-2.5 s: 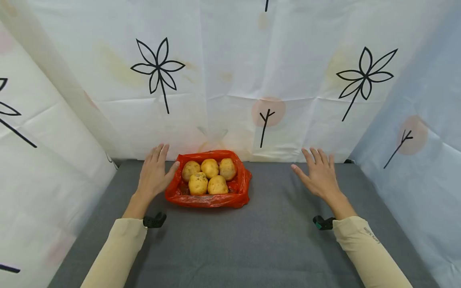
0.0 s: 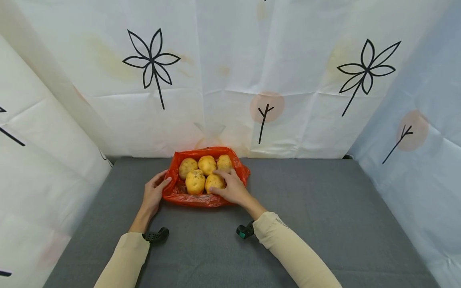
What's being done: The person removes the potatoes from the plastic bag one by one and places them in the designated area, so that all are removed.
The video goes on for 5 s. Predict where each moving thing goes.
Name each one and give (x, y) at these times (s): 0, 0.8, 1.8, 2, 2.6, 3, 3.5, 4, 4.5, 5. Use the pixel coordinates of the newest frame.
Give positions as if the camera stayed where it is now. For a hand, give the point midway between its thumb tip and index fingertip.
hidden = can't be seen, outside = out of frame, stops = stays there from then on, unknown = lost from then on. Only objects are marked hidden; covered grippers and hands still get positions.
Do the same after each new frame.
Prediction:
yellow potato: (215, 184) (218, 176) (262, 167) (264, 171) stops
right hand: (209, 181) (213, 173) (259, 161) (261, 166) (261, 167) (260, 167) (259, 167) (260, 165) (257, 160) (241, 160)

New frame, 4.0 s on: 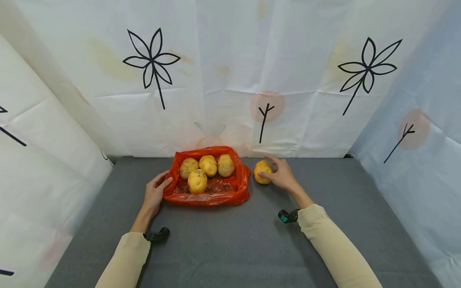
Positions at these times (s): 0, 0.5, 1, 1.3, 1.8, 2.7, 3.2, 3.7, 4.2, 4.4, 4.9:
yellow potato with dark specks: (197, 181) (197, 181) (197, 181) (197, 181) (197, 181) (198, 182) (197, 182) (203, 179) (211, 174) (216, 173) (229, 167)
right hand: (261, 164) (258, 159) (242, 159) (230, 161) (210, 170) (193, 180) (192, 181) (197, 178) (207, 173) (212, 171) (224, 167)

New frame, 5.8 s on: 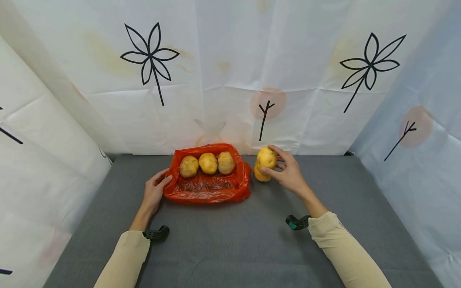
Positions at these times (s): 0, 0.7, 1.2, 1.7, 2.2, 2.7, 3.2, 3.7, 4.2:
yellow potato with dark specks: (267, 159) (286, 165) (284, 170) stops
right hand: (265, 158) (284, 162) (283, 166) (280, 165) (278, 165) (279, 165) (279, 164) (279, 160) (272, 155)

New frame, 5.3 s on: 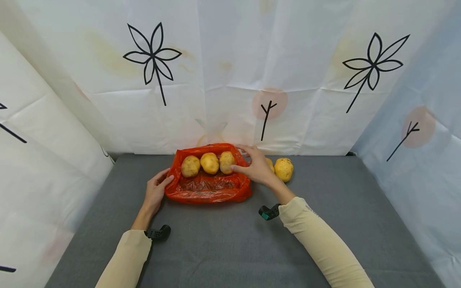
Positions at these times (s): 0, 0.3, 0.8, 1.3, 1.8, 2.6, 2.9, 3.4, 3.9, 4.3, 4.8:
brownish yellow potato: (228, 162) (228, 162) (228, 162) (228, 161) (229, 161) (228, 161) (228, 161) (230, 158) (230, 156) (236, 156) (246, 159)
right hand: (231, 156) (222, 160) (220, 162) (223, 158) (223, 157) (222, 158) (223, 159) (224, 157) (225, 155) (231, 156) (243, 160)

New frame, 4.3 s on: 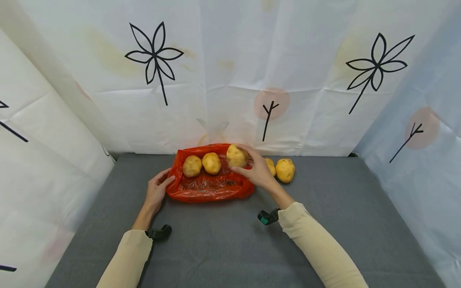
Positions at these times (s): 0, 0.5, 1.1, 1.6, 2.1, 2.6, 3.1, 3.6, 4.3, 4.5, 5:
brownish yellow potato: (237, 157) (248, 160) (267, 158) (289, 155) (307, 162) (306, 168) stops
right hand: (233, 157) (245, 161) (264, 159) (287, 155) (305, 160) (304, 166) (302, 167) (302, 166) (302, 166) (302, 166) (305, 163)

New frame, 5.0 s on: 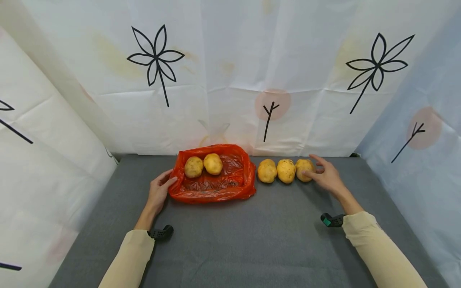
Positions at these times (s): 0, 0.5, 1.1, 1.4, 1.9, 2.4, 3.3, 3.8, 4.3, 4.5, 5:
right hand: (306, 163) (301, 157) (280, 155) (268, 155) (250, 153) (234, 154) (214, 157) (208, 158) (208, 159) stops

